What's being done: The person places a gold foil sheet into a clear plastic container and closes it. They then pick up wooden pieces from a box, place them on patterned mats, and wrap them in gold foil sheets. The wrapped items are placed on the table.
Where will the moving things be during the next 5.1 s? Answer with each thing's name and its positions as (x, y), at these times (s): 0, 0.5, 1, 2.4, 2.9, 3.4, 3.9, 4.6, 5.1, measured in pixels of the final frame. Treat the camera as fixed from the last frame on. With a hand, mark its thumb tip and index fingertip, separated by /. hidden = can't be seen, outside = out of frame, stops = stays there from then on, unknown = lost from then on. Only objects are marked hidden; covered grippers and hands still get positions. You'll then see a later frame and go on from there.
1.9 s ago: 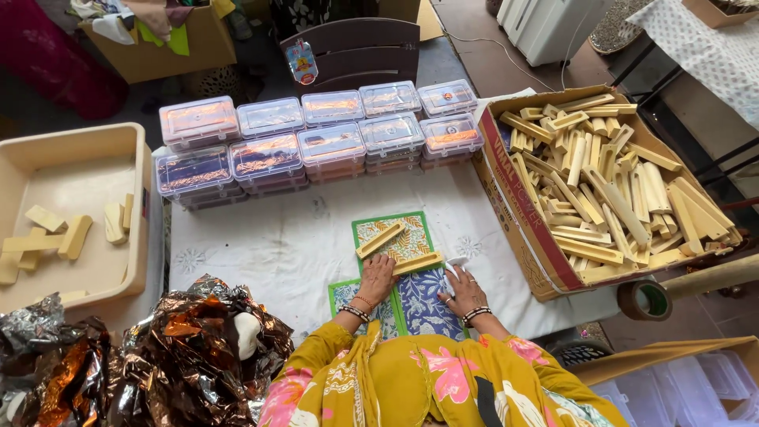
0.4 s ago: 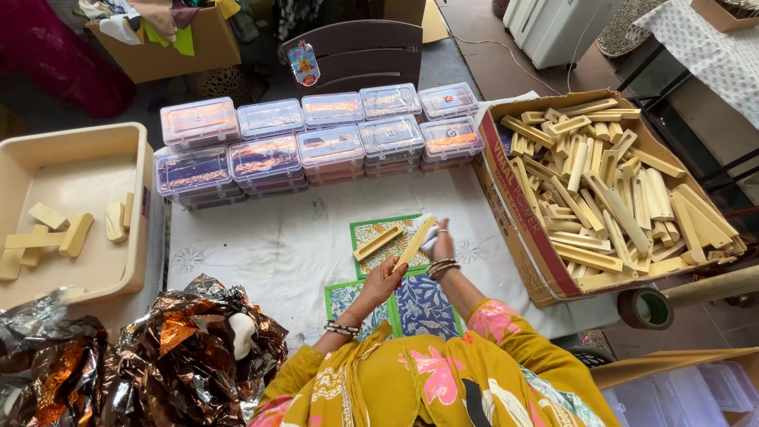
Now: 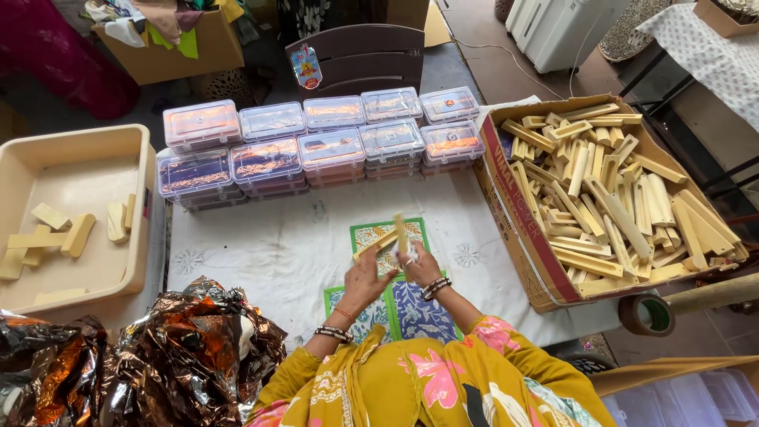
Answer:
grooved wooden piece: (402, 241) (396, 282) (406, 267) (406, 267) (406, 267) (404, 264) (424, 262) (416, 253) (401, 267)
grooved wooden piece: (376, 246) (376, 246) (386, 241) (418, 251) (398, 276) (378, 248) stops
white wiping cloth: (407, 255) (421, 277) (452, 273) (415, 251) (426, 278) (450, 266) (407, 263) (406, 259) (428, 272)
left hand: (396, 270)/(384, 250) (382, 286)/(378, 282) (385, 261)/(380, 243) (405, 283)/(402, 260) (379, 275)/(378, 268) (394, 283)/(385, 261) (409, 267)/(403, 275) (397, 275)/(400, 265) (378, 269)/(377, 268)
right hand: (402, 248)/(404, 240) (412, 288)/(414, 281) (443, 267)/(450, 269) (407, 252)/(409, 252) (412, 289)/(418, 287) (439, 265)/(447, 271) (403, 267)/(406, 257) (406, 252)/(410, 248) (415, 285)/(421, 277)

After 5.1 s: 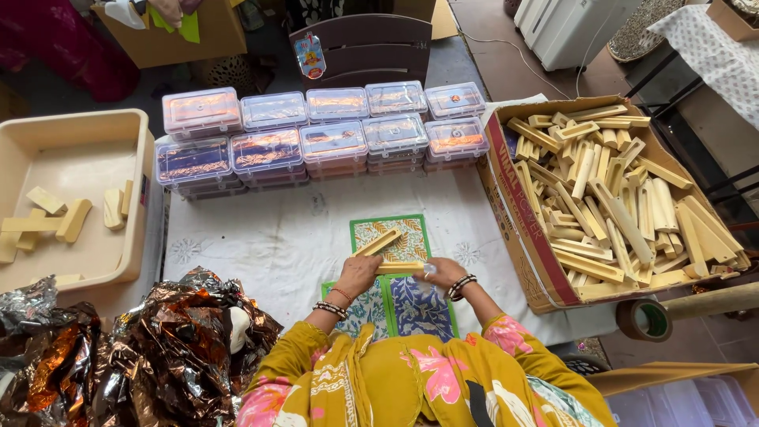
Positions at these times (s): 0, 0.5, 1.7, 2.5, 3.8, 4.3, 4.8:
grooved wooden piece: (401, 267) (385, 266) (385, 266) (385, 266) (415, 240) (396, 249) (403, 256)
grooved wooden piece: (377, 244) (379, 242) (412, 250) (395, 273) (398, 233) (382, 242) (390, 249)
white wiping cloth: (427, 270) (447, 260) (427, 262) (424, 276) (477, 256) stops
left hand: (376, 266)/(375, 265) (371, 256)/(362, 246) (405, 267)/(398, 252) (371, 273)/(372, 267) (395, 255)/(392, 250) (389, 256)/(390, 247) (398, 266)/(395, 252)
right hand: (413, 283)/(420, 275) (446, 248)/(455, 259) (447, 246)/(430, 244) (413, 278)/(416, 283) (419, 241)/(416, 236) (408, 256)/(409, 239) (405, 270)/(402, 249)

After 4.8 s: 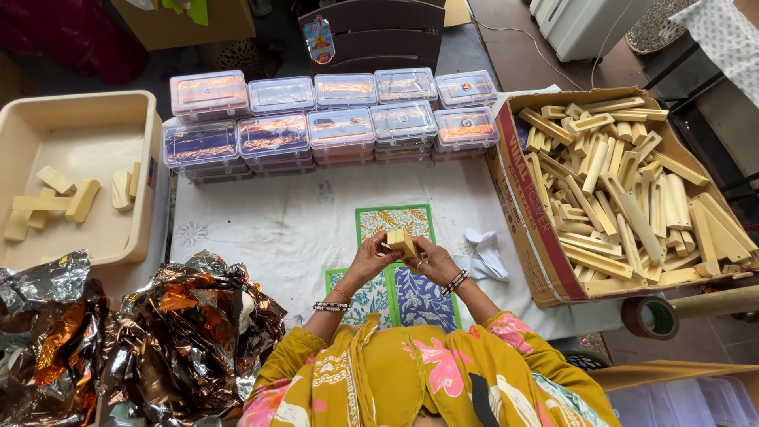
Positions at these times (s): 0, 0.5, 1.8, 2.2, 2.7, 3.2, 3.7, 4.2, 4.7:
left hand: (403, 255)/(400, 241) (421, 255)/(407, 244) (381, 272)/(360, 258) (388, 225)/(374, 220) (359, 252)/(342, 242) (255, 302)/(237, 295) (214, 318)/(205, 323) (232, 323)/(221, 323) (236, 332)/(208, 322)
right hand: (409, 260)/(407, 238) (410, 267)/(410, 248) (423, 227)/(425, 213) (429, 233)/(433, 218) (438, 221)/(441, 212) (406, 228)/(411, 212) (309, 268)/(305, 260) (230, 318)/(231, 310) (238, 308)/(246, 309)

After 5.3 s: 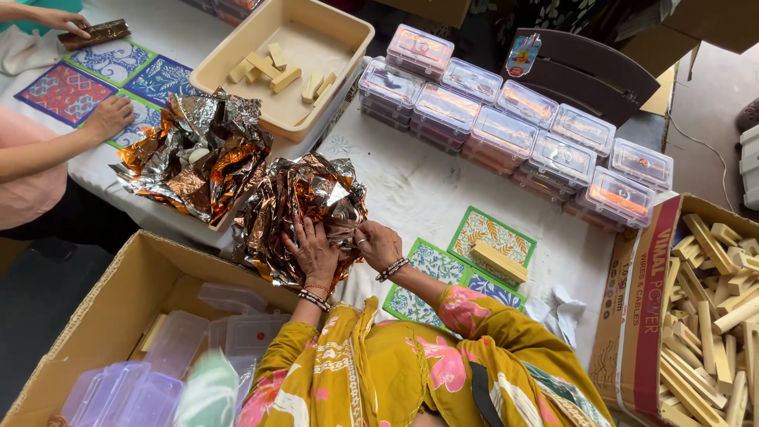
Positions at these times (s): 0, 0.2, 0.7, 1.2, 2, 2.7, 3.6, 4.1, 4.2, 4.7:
gold and silver foil sheet: (340, 235) (341, 233) (344, 228) (344, 233) (339, 249) (349, 255) (491, 245) (510, 270) (508, 271) (446, 220)
left hand: (341, 239)/(318, 222) (337, 240)/(318, 219) (342, 242)/(319, 223) (343, 225)/(334, 210) (365, 235)/(361, 230) (342, 228)/(356, 214) (400, 214)/(390, 197) (475, 258)/(471, 252) (472, 246)/(474, 244) (416, 219)/(416, 218)
right hand: (358, 231)/(360, 233) (362, 232)/(362, 234) (360, 224)/(367, 222) (357, 233)/(357, 229) (348, 269)/(337, 262) (370, 271)/(356, 264) (539, 268)/(533, 267) (546, 285)/(542, 283) (541, 289)/(540, 285) (534, 277)/(537, 270)

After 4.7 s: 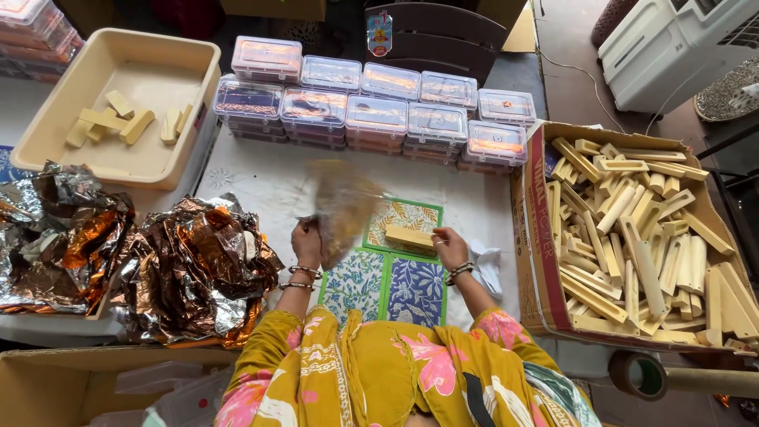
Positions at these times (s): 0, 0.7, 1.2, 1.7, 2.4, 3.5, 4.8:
grooved wooden piece: (408, 241) (408, 241) (408, 241) hidden hidden (408, 222) (397, 224)
grooved wooden piece: (409, 235) (409, 235) (409, 235) hidden hidden (410, 216) (399, 218)
gold and silver foil sheet: (342, 211) (341, 215) (354, 240) (393, 242) (376, 224) (402, 233) (394, 204)
left hand: (311, 221)/(312, 219) (360, 232)/(353, 231) (376, 249)/(355, 243) (376, 253)/(356, 225) (361, 231)/(355, 236) (386, 226)/(373, 216) (396, 256)/(400, 236)
right hand: (435, 235)/(436, 228) (377, 260)/(382, 231) (390, 257)/(386, 249) (408, 245)/(404, 246) (417, 244)/(419, 244) (424, 233)/(428, 216) (413, 238)/(415, 221)

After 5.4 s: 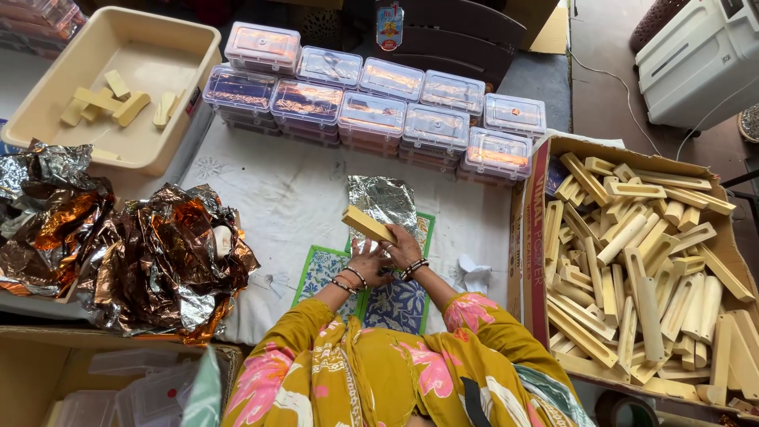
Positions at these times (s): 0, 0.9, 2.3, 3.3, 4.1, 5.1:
grooved wooden piece: (369, 228) (375, 247) (379, 245) hidden hidden hidden
grooved wooden piece: (371, 222) (376, 241) (380, 240) hidden hidden hidden
gold and silver foil sheet: (382, 211) (378, 213) (380, 223) (380, 230) (378, 216) (376, 223)
left hand: (392, 280)/(395, 262) (362, 257)/(360, 253) (356, 250)/(361, 245) (355, 227)/(354, 227) (367, 248)/(368, 231) (365, 250)/(361, 238)
right hand: (382, 243)/(383, 224) (389, 253)/(389, 232) (403, 247)/(392, 232) (402, 238)/(402, 233) (400, 237)/(401, 234) (398, 248)/(394, 237)

